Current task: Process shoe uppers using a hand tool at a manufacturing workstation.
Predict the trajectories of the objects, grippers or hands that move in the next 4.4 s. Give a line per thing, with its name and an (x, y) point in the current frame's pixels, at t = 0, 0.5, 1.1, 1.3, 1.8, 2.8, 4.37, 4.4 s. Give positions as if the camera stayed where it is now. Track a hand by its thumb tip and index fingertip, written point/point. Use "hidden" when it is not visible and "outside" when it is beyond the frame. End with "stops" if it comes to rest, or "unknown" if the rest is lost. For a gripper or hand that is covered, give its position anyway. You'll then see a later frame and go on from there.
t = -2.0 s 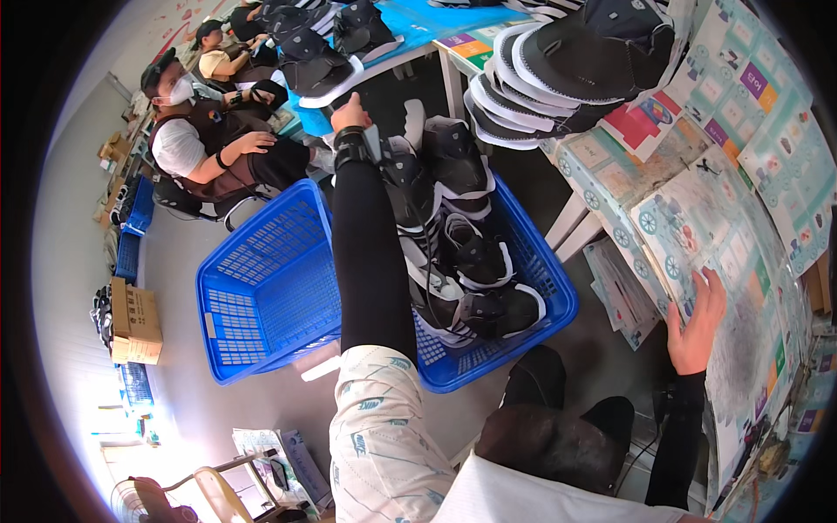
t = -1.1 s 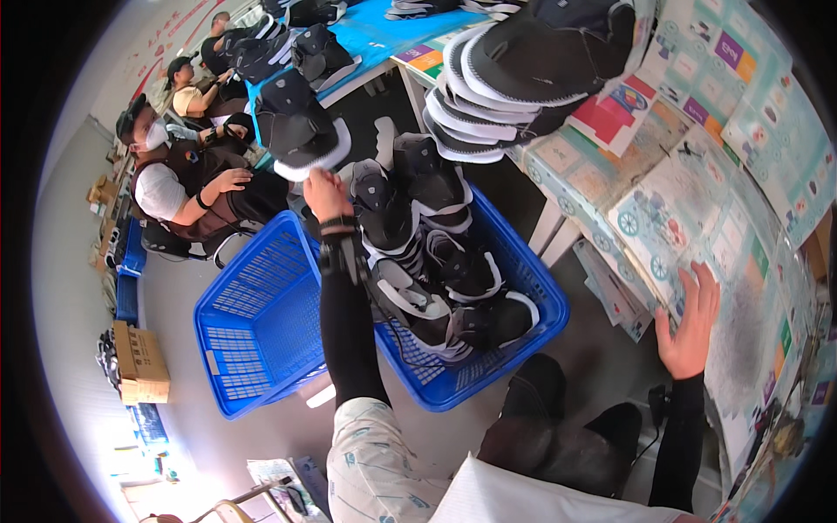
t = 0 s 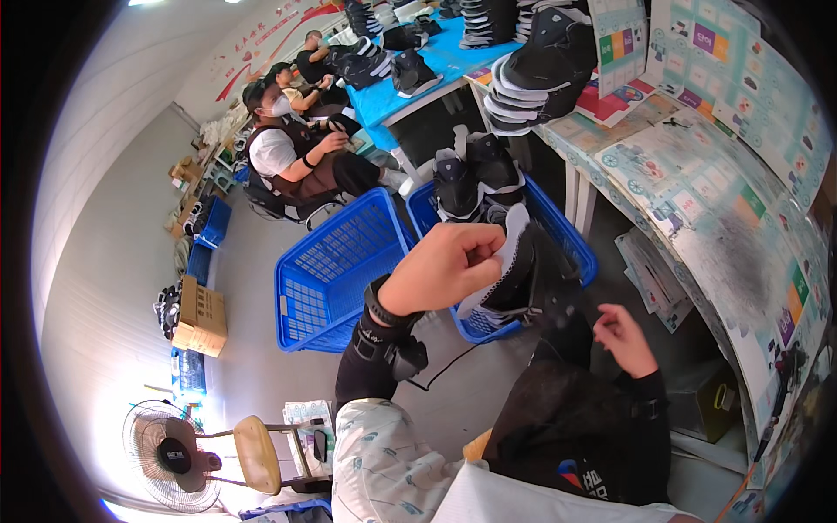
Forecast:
black shoe upper with white edge: (530, 277) (564, 318) (610, 246) (614, 235) (594, 233) (760, 263) (747, 253) (747, 253)
glue spray gun with orange hose: (786, 370) (786, 370) (786, 370) (786, 370) (786, 370) (771, 401) (769, 356) (766, 357)
left hand: (495, 264)/(485, 259) (571, 281)/(572, 268) (592, 141)/(583, 139) (614, 125)/(603, 129) (616, 98)/(612, 107) (747, 201)/(764, 196) (765, 211)/(767, 203) (765, 211)/(766, 203)
right hand: (595, 329)/(600, 309) (595, 351)/(613, 332) (618, 342)/(650, 302) (621, 324)/(659, 289) (618, 333)/(635, 297) (786, 358)/(801, 350) (764, 387)/(766, 379) (766, 386)/(768, 378)

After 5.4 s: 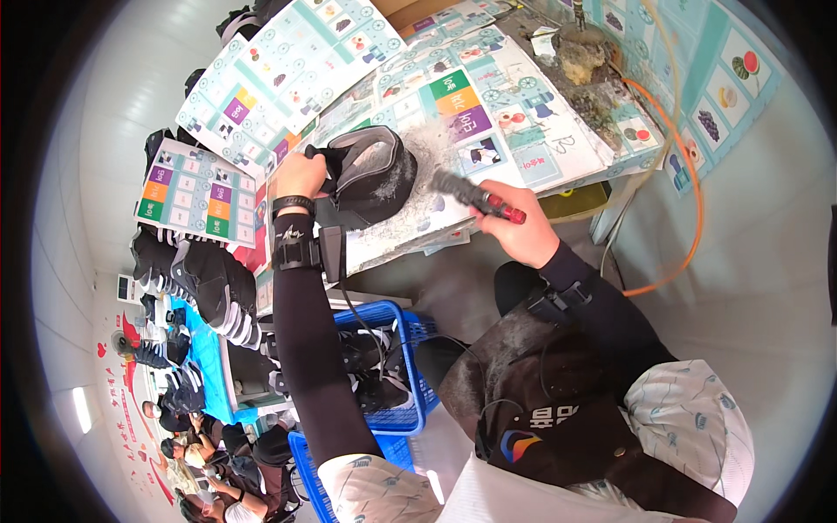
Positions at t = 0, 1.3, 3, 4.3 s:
black shoe upper with white edge: (366, 177) (321, 194) (196, 391) (196, 391)
black shoe upper with gray lining: hidden hidden (352, 387) (445, 355)
glue spray gun with orange hose: (476, 197) (495, 174) (465, 144) (465, 144)
left hand: (316, 153)/(304, 164) (260, 192)/(263, 180) (306, 371)/(302, 378) (413, 398)/(387, 390)
right hand: (481, 226)/(470, 211) (510, 192)/(497, 171) (401, 218)/(380, 207) (412, 340)/(386, 336)

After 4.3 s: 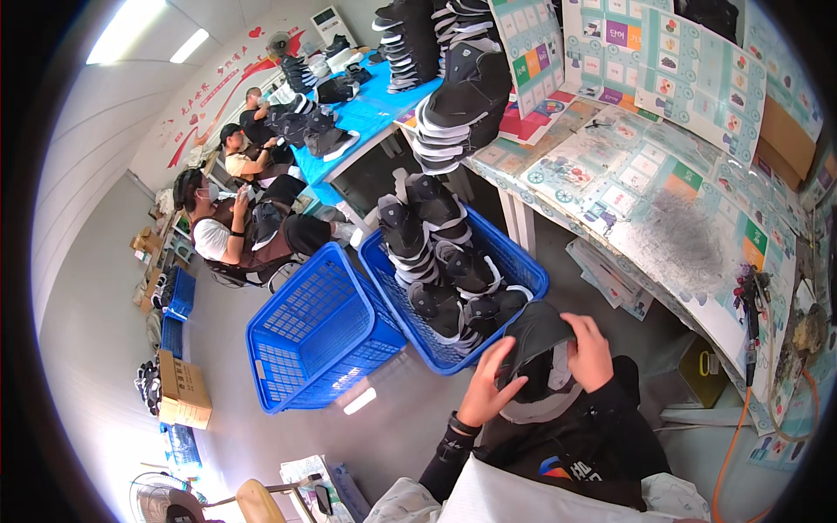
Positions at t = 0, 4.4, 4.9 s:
black shoe upper with gray lining: (539, 360) (541, 367) (562, 394)
left hand: (519, 371)/(511, 343) (234, 460)/(147, 349) (534, 355)/(532, 346)
right hand: (575, 338)/(568, 313) (585, 333)/(589, 332) (598, 334)/(600, 334)

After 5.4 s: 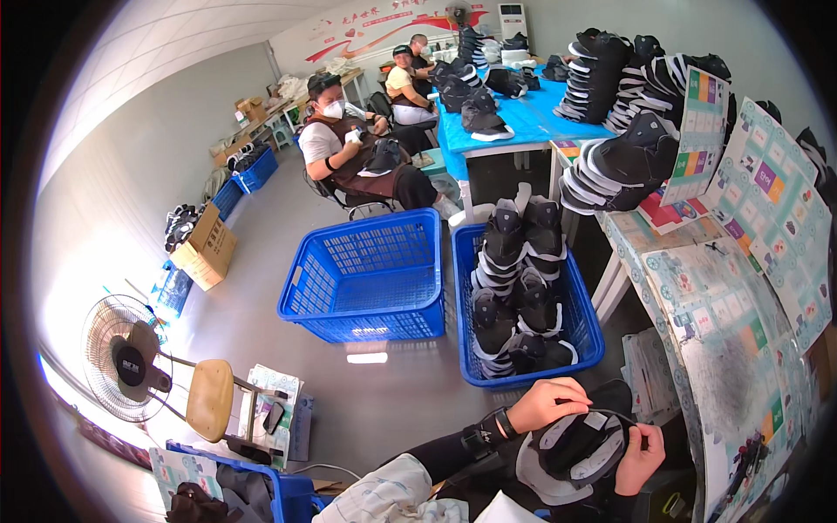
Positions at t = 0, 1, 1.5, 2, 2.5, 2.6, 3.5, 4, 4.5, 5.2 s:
black shoe upper with gray lining: (575, 451) (545, 415) (513, 388) (526, 353) stops
left hand: (582, 405)/(584, 400) (540, 370)/(531, 369) (495, 356)/(485, 356) (511, 409)/(510, 404) (402, 471)/(400, 470) (391, 472)/(389, 470) (390, 503)/(394, 502) (426, 503)/(431, 504) (456, 493)/(465, 494) (510, 478)/(512, 469)
right hand: (635, 426)/(637, 430) (612, 425)/(621, 416) (561, 497)/(568, 486) (575, 504)/(583, 502) outside outside outside outside outside outside

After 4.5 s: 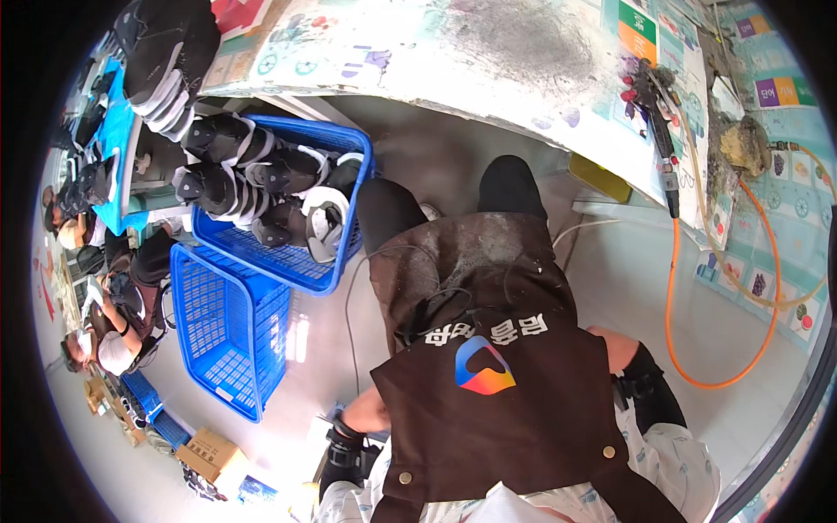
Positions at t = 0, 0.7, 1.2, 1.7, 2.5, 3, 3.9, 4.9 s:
left hand: (412, 413)/(421, 398) (429, 338)/(423, 325) (444, 340)/(455, 312) (464, 347)/(483, 342) (498, 319)/(491, 304) (499, 323)/(490, 307) (493, 329)/(492, 300) (558, 347)/(570, 336)
right hand: (573, 361)/(566, 352) (527, 325)/(539, 322) (515, 299)/(531, 302) (511, 297)/(506, 289) (533, 316)/(538, 306) (535, 323)/(547, 322) (551, 350)/(554, 333) (557, 378)/(565, 383)

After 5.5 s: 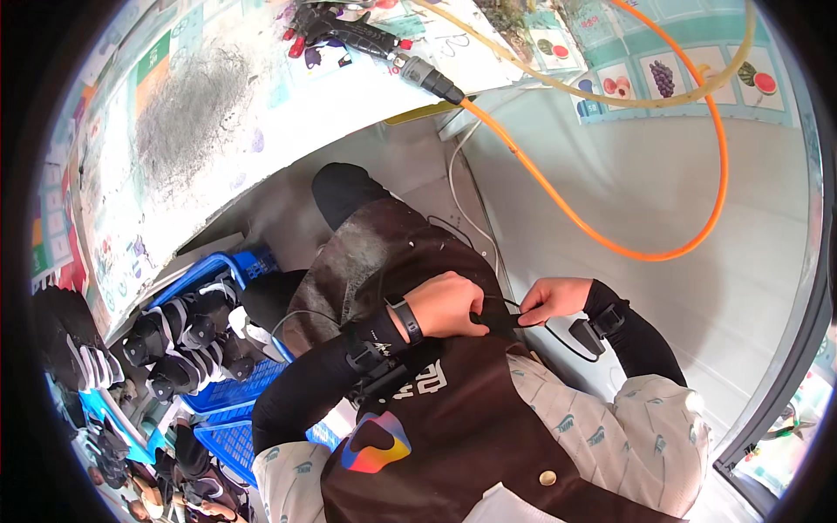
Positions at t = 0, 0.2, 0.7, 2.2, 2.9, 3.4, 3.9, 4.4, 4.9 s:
left hand: (484, 329)/(473, 309) (481, 332)/(471, 312) (385, 356)/(378, 336) (448, 321)/(468, 308) (376, 409)/(357, 393) (386, 414)/(381, 418) (391, 417)/(386, 423) (407, 425)/(403, 423) (376, 426)/(362, 407)
right hand: (517, 321)/(538, 323) (523, 330)/(543, 333) (487, 309)/(485, 291) (502, 328)/(521, 323) (384, 368)/(373, 359) (387, 393)/(371, 370) (387, 400)/(380, 374) (395, 394)/(394, 373) (327, 271)/(322, 257)

